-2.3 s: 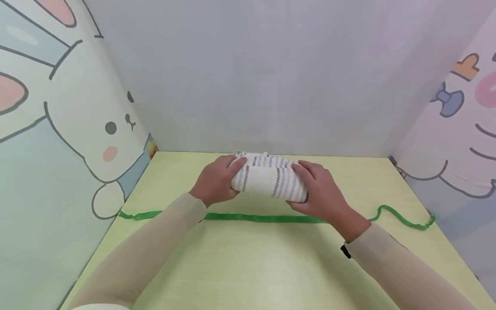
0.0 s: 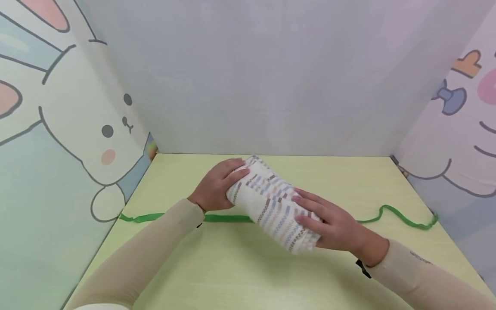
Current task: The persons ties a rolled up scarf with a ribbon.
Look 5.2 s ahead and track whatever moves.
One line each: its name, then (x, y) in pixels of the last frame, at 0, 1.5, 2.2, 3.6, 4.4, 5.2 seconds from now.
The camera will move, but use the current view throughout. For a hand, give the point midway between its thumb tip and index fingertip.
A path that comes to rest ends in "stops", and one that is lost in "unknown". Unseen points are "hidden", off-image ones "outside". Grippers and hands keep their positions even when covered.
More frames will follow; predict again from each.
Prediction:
rolled white striped scarf: (273, 205) (271, 207) (270, 212) (271, 219) stops
left hand: (246, 186) (259, 193) (266, 199) (270, 206) (269, 205) (251, 189)
right hand: (297, 230) (288, 232) (279, 243) (274, 250) (274, 253) (282, 217)

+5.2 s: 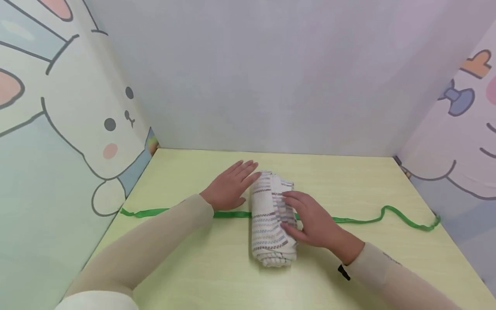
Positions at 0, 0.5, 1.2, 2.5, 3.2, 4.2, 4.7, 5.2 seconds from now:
green ribbon: (246, 214) (246, 214) (246, 214) (246, 217) (246, 213) (247, 207) (247, 204) (249, 203)
left hand: (253, 187) (248, 192) (245, 201) (237, 222) (235, 218) (233, 205) (237, 204) (239, 201)
right hand: (284, 215) (290, 198) (299, 200) (300, 220) (311, 218) (303, 205) stops

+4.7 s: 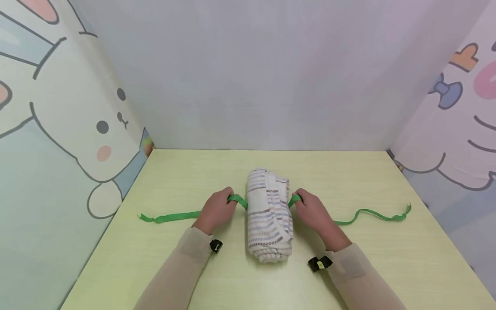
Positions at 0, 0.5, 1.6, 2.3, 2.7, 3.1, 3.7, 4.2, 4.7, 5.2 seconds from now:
left hand: (233, 202) (235, 200) (238, 196) (238, 211) (245, 209) (254, 203) (246, 211) (244, 191) (234, 183) (236, 181)
right hand: (296, 201) (297, 199) (302, 197) (295, 206) (292, 191) (291, 190) (286, 194) (293, 190) (295, 190) (295, 187)

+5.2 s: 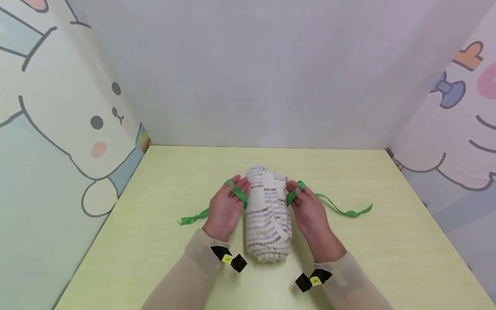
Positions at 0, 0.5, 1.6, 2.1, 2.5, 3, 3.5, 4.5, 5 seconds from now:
green ribbon: (242, 196) (246, 192) (247, 172) (281, 180) (273, 181) (270, 179) (271, 179) (269, 193) (265, 191)
left hand: (234, 180) (241, 176) (253, 167) (269, 172) (280, 178) (275, 176) (276, 177) (260, 180) (240, 171)
right hand: (295, 186) (296, 181) (287, 179) (276, 184) (271, 187) (270, 187) (269, 191) (286, 181) (296, 176)

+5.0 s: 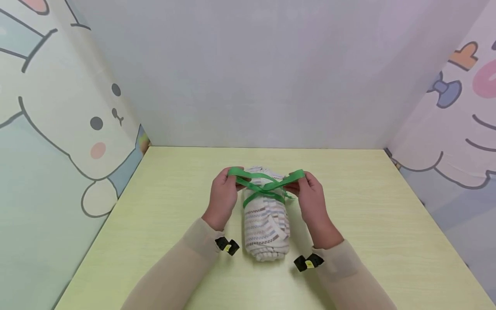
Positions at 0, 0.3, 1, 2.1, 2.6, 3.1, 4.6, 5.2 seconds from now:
left hand: (240, 171) (226, 170) (197, 170) (169, 186) (162, 187) (163, 190) (141, 191) (159, 184)
right hand: (295, 175) (305, 172) (328, 171) (343, 182) (342, 186) (339, 186) (351, 183) (333, 180)

